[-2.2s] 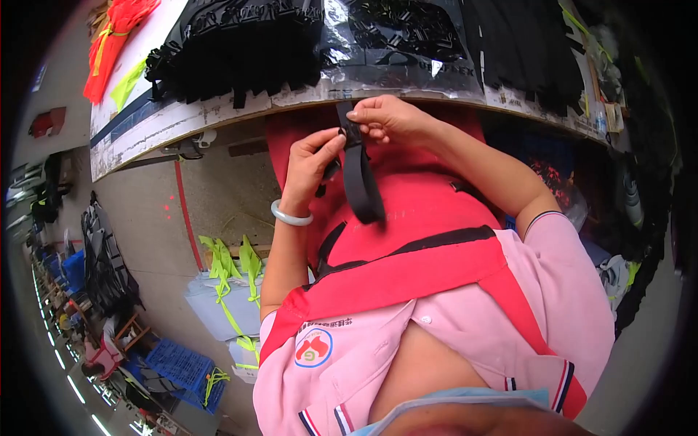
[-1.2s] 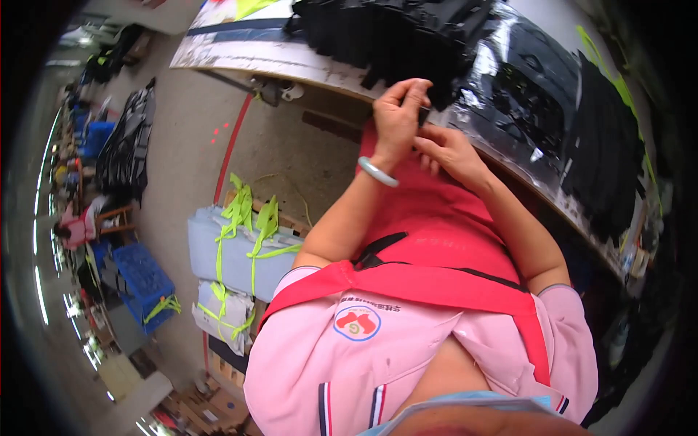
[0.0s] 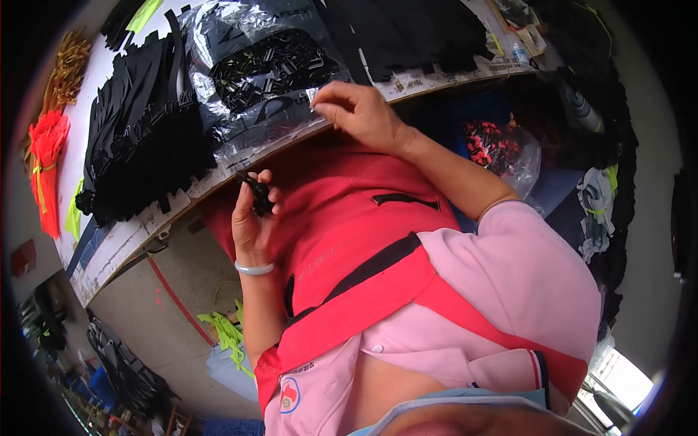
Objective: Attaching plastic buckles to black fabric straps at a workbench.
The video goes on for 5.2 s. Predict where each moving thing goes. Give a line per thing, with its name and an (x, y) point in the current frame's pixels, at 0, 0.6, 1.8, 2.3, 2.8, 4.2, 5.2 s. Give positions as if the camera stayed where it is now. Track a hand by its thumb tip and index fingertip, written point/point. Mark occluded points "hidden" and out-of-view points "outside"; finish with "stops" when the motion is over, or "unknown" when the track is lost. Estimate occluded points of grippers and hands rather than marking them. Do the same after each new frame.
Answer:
black fabric strap: (345, 44) (347, 45) (296, 191) (294, 212) (282, 161) (222, 193) hidden
black plastic buckle: (244, 178) (291, 172) (254, 163) (273, 167) (244, 171) (250, 179) hidden
left hand: (245, 187)/(255, 176) (294, 177)/(306, 173) (258, 176)/(259, 167) (270, 179)/(262, 166) (246, 180)/(254, 177) (245, 194)/(251, 189) (140, 195)/(140, 183)
right hand: (319, 112)/(316, 104) (362, 76)/(364, 76) (289, 178)/(295, 183) (283, 156)/(277, 157) (314, 128)/(300, 122) (268, 177)/(277, 185) (207, 144)/(205, 145)

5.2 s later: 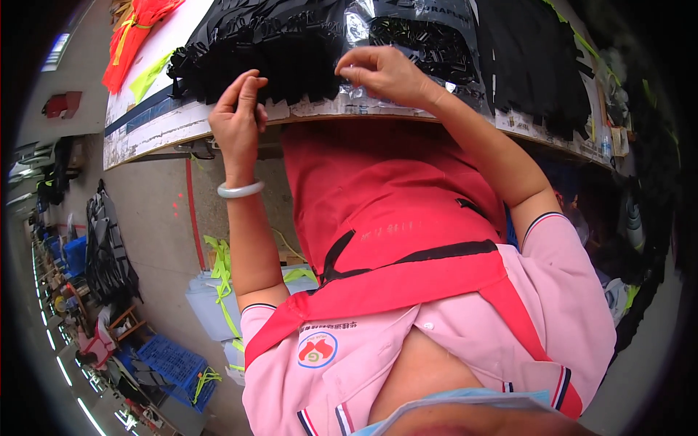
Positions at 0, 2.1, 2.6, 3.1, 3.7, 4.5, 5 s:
black fabric strap: hidden (490, 75) (452, 91) (419, 175) (387, 179) (438, 170) (406, 170)
black plastic buckle: hidden (402, 130) (415, 169) (358, 113) (376, 112) (345, 118) (366, 119)
left hand: (253, 80)/(256, 71) (398, 138)/(410, 142) (407, 171)/(407, 165) (360, 129)/(365, 126) (371, 129)/(371, 115) (350, 119)/(354, 125) (361, 127)/(361, 120)
right hand: (345, 73)/(339, 74) (518, 81)/(513, 78) (421, 134)/(410, 137) (437, 108)/(430, 115) (394, 124)/(385, 125) (482, 52)/(471, 60) (379, 128)/(381, 135)

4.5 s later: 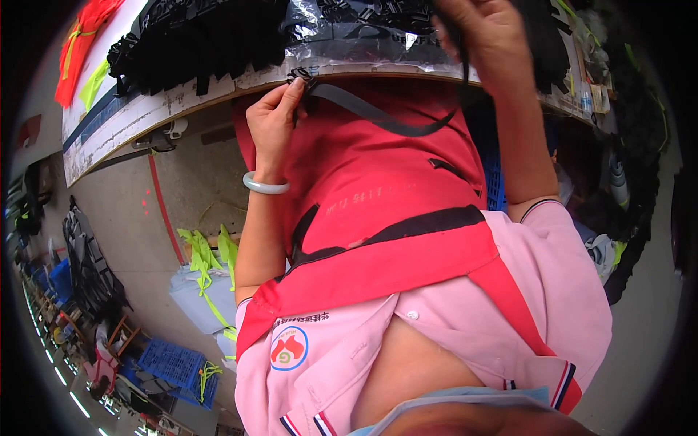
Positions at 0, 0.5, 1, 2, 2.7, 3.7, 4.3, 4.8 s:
black fabric strap: (409, 129) (373, 130) (341, 146) hidden hidden hidden hidden hidden
black plastic buckle: (300, 77) (324, 77) (311, 93) hidden hidden hidden hidden hidden
black fabric strap: hidden hidden hidden hidden (466, 23) (423, 49) (367, 139) (345, 143)
black plastic buckle: hidden hidden hidden hidden (342, 99) (371, 110) (323, 80) (320, 70)
left hand: (305, 78)/(312, 85) (319, 86)/(319, 79) (302, 103)/(312, 94) (258, 69)/(263, 52) (337, 106)/(342, 101) (366, 115)/(372, 108) (318, 92)/(324, 84) (319, 84)/(322, 74)
right hand: outside/(447, 3) (339, 86)/(342, 93) (330, 58)/(334, 66) (281, 106)/(274, 95) (473, 48)/(474, 33) (389, 99)/(375, 97) (371, 91)/(365, 96) (357, 92)/(348, 96)

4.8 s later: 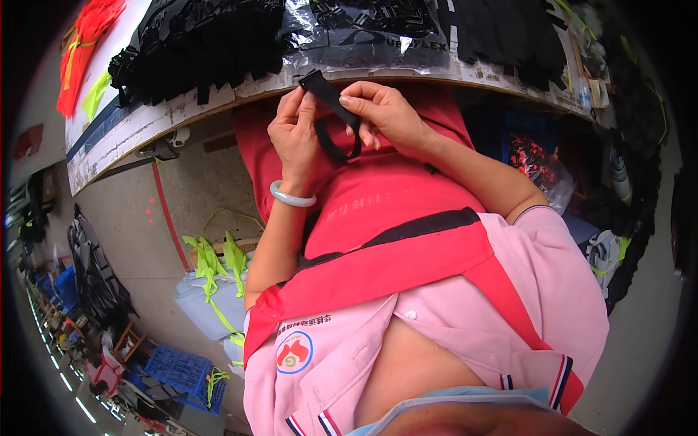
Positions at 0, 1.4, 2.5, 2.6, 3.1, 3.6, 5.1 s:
black fabric strap: (340, 150) (350, 144) (301, 198) (297, 199) (318, 179) (322, 112) hidden
black plastic buckle: (311, 81) (306, 87) (285, 120) (276, 123) (256, 110) (248, 106) hidden
left hand: (311, 95)/(313, 85) (307, 100)/(306, 89) (281, 130)/(286, 114) (271, 132)/(275, 116) (253, 117)/(255, 107) (247, 113)/(245, 108) (132, 57)/(131, 50)
right hand: (347, 99)/(340, 104) (333, 109)/(342, 119) (297, 121)/(304, 129) (285, 121)/(294, 129) (293, 120)/(280, 115) (349, 44)/(338, 35) (208, 72)/(199, 68)

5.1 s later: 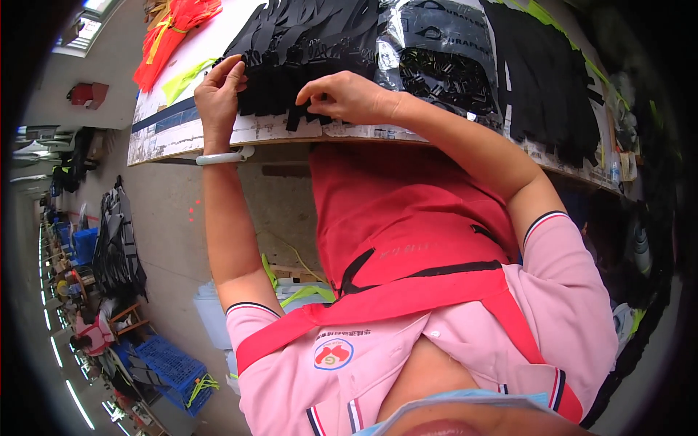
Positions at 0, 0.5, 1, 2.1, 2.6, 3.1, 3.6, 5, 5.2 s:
handful of black plastic buckles: hidden hidden hidden (430, 63) (427, 87) (428, 111) (405, 214) (389, 195) (389, 194)
left hand: (242, 64)/(240, 58) (278, 57)/(251, 40) (278, 61)/(247, 43) (443, 74)/(431, 55) (431, 59)/(431, 63) (423, 89)/(439, 83) (418, 187)/(425, 178) (386, 175)/(397, 174) (386, 172)/(396, 170)
right hand: (311, 106)/(302, 99) (299, 77)/(279, 53) (305, 76)/(289, 50) (420, 173)/(414, 169) (444, 99)/(447, 90) (467, 109)/(462, 115) (440, 175)/(436, 177) (418, 166)/(415, 158) (409, 188)/(402, 176)

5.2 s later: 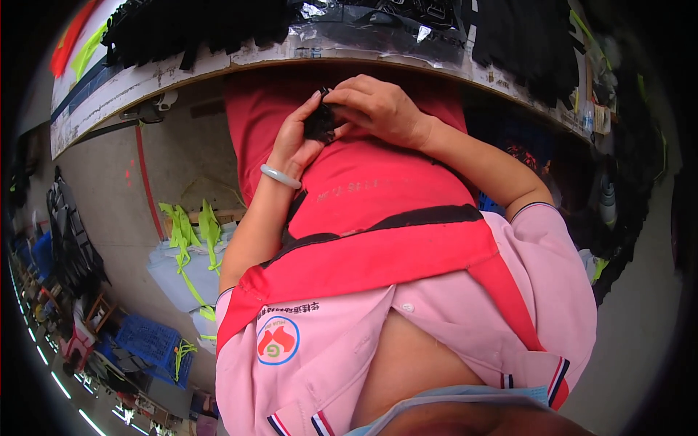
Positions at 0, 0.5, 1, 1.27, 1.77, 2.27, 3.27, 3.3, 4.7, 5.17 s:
handful of black plastic buckles: (320, 122) (328, 130) (323, 145) (326, 138) (331, 128) (385, 103) (348, 112) (347, 114) (317, 106) (304, 106)
black fabric strap: hidden hidden hidden hidden (482, 26) (485, 53) (438, 60) (442, 59) (372, 129) (384, 105)
black plastic buckle: hidden (336, 102) (349, 135) (339, 114) (350, 100) (420, 78) (385, 121) (386, 124) (335, 63) (317, 59)
left hand: (314, 96)/(326, 93) (333, 102)/(341, 93) (345, 126)/(350, 132) (333, 110)/(338, 120) (344, 104)/(349, 105) (412, 82)/(421, 83) (377, 121)/(376, 118) (373, 123)/(371, 119) (324, 63)/(339, 76) (319, 64)/(322, 71)
right hand: (342, 113)/(332, 99) (346, 108)/(346, 110) (363, 130)/(353, 125) (457, 41)/(455, 36) (456, 81)/(461, 70) (453, 104)/(453, 94) (391, 93)/(371, 98) (401, 83)/(381, 89) (350, 75)/(345, 66) (368, 67)/(365, 73)

